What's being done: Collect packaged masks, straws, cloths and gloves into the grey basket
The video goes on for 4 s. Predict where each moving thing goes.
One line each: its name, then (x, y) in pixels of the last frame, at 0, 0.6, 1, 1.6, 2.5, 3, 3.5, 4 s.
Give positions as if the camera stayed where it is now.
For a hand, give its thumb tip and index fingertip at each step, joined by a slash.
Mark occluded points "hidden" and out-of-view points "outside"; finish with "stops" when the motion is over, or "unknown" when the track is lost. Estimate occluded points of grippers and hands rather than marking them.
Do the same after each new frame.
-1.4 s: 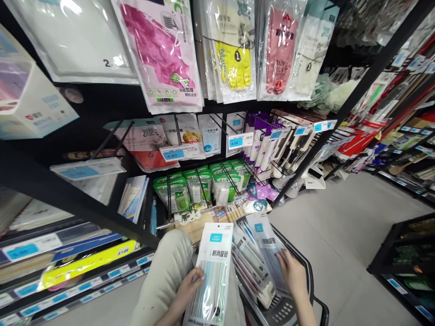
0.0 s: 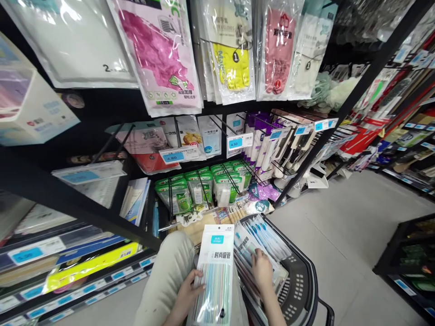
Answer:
white pack of striped straws: (215, 274) (241, 270) (297, 270) (308, 268) (253, 253) stops
left hand: (207, 284)/(200, 281) (221, 291)/(216, 255) (180, 275)/(181, 257) stops
right hand: (253, 256)/(252, 255) (247, 265)/(240, 262) (298, 263)/(272, 268) (301, 261)/(288, 256) (257, 255)/(254, 246) (250, 255)/(250, 250) (251, 261)/(254, 259) (253, 261)/(256, 260)

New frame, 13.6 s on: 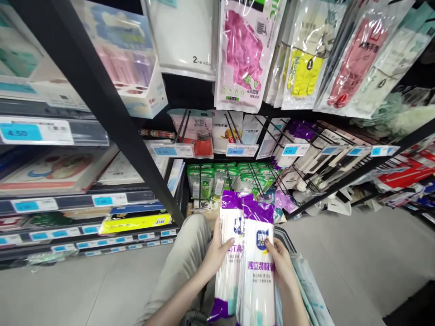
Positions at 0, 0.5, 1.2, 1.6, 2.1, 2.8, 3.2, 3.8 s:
purple pack of white straws: (258, 267) (248, 254) (247, 246) (267, 244) (235, 244) (244, 247) (246, 248) (271, 234)
purple pack of white straws: (230, 256) (230, 245) (225, 245) (222, 250) (212, 281) (209, 292) (210, 292) (245, 232)
left hand: (233, 236)/(228, 218) (244, 257)/(248, 250) (238, 257)/(245, 247) (235, 247)/(237, 240) (233, 248)/(233, 241) (239, 263)/(244, 249) (241, 265)/(245, 252) (256, 259)/(258, 247)
right hand: (266, 240)/(267, 240) (261, 247)/(259, 236) (252, 257)/(249, 249) (263, 253)/(269, 249) (246, 261)/(246, 246) (250, 265)/(250, 253) (253, 265)/(250, 252) (294, 220)/(295, 192)

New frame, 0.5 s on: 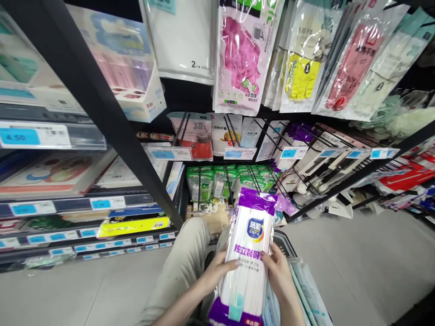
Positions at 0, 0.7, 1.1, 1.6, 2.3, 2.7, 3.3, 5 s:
purple pack of white straws: (247, 258) (245, 250) (266, 248) (233, 248) (242, 251) (244, 252) (269, 238) (283, 247)
purple pack of white straws: (228, 249) (223, 249) (220, 254) (209, 286) (206, 298) (207, 299) (243, 235) hidden
left hand: (242, 261)/(246, 254) (236, 262)/(243, 252) (233, 251)/(235, 244) (231, 253)/(231, 245) (237, 268)/(242, 254) (239, 270)/(244, 257) (254, 264)/(256, 251) unknown
right hand: (259, 251)/(258, 240) (250, 262)/(247, 254) (262, 258)/(268, 253) (244, 266)/(245, 250) (248, 270)/(248, 258) (251, 271)/(249, 257) (292, 224)/(293, 195) (296, 246)/(294, 246)

